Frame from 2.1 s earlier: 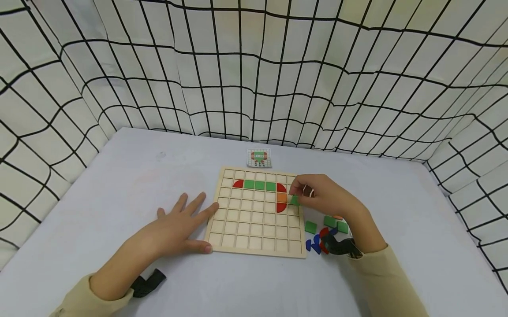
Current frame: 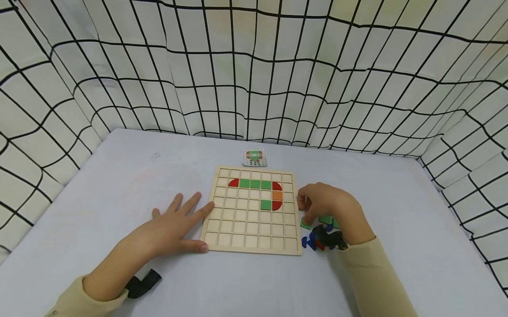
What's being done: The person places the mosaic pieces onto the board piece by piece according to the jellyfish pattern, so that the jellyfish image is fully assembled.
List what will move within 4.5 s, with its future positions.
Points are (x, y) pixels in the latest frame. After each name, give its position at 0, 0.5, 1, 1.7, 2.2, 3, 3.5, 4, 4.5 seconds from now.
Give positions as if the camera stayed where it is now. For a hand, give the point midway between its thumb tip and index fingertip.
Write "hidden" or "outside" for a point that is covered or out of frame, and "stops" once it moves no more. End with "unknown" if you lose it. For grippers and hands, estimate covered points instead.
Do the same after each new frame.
green square tile: (306, 223) (302, 212) (297, 202) (281, 197) (271, 201) (259, 200) (255, 201) (252, 204) (253, 205)
right hand: (294, 215) (294, 213) (287, 201) (271, 195) (262, 201) (252, 201) (251, 203) (247, 210) (279, 195)

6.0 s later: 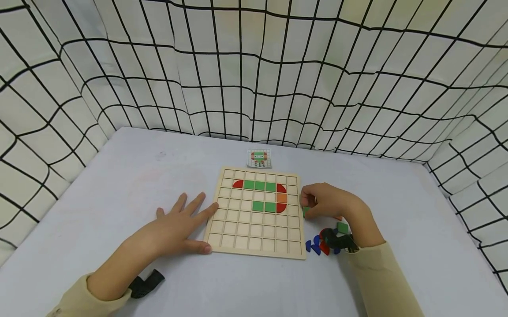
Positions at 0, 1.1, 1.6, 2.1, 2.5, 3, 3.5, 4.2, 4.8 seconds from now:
green square tile: (306, 210) (267, 205) (262, 214) (246, 205) stops
red quarter-circle tile: (354, 210) (354, 210) (354, 210) (354, 210) (354, 210) (354, 210) (354, 210) (354, 210) (333, 197)
right hand: (297, 211) (260, 204) (262, 213) (253, 214) (247, 215) (242, 219) (262, 201) (327, 195) (328, 203)

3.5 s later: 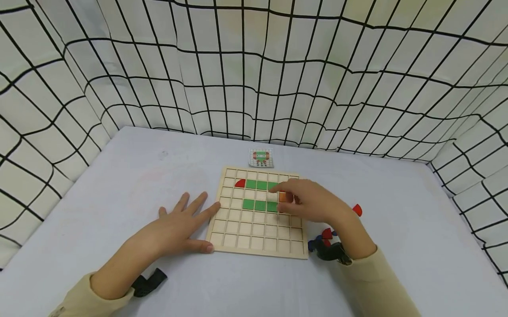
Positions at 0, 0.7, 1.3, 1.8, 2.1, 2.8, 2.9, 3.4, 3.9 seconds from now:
red quarter-circle tile: (357, 210) (357, 210) (335, 196) (317, 185) (293, 191) (246, 201) (241, 204) stops
right hand: (264, 200) (330, 195) (331, 202) (301, 188) (281, 193) (237, 200) (234, 201) (231, 203) (237, 205)

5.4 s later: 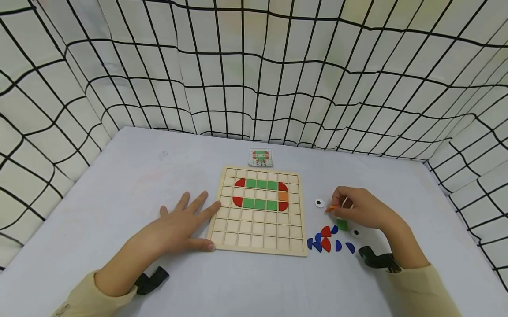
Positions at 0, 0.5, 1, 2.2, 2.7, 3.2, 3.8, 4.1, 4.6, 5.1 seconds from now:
orange square tile: (332, 209) (300, 198) (266, 190) (237, 191) stops
round white eye tile: (320, 203) (320, 203) (320, 203) (320, 203) (320, 203) (320, 203) (313, 199) (311, 200) (310, 201) (305, 197)
right hand: (321, 210) (290, 196) (257, 188) (229, 189) (252, 188) (304, 197) (299, 203) (298, 204) (298, 204) (296, 195)

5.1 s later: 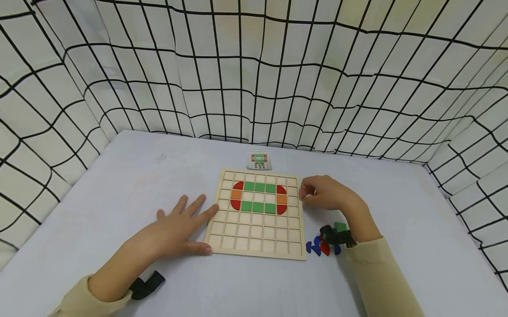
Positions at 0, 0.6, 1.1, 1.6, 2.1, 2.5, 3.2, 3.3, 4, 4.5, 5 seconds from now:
round white eye tile: (303, 200) (301, 192) (292, 196) (287, 198) (286, 199) (283, 200) (269, 198) stops
right hand: (294, 198) (288, 192) (280, 195) (276, 198) (273, 198) (277, 200) (267, 202) (267, 203) (304, 190) (337, 216) (340, 236)

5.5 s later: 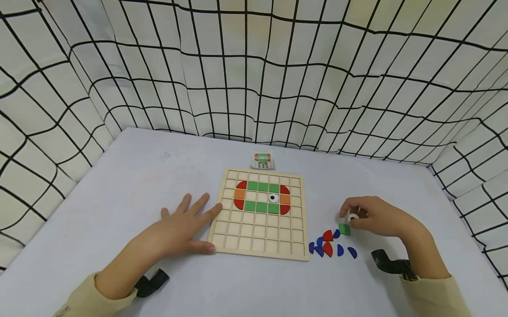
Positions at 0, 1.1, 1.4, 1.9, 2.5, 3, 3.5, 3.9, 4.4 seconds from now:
round white eye tile: (353, 218) (275, 178) (271, 178) (271, 186) (266, 186) (256, 193) (251, 201) (250, 202) (251, 196)
right hand: (334, 220) (262, 180) (259, 181) (259, 186) (253, 186) (245, 192) (241, 199) (245, 200) (246, 198)

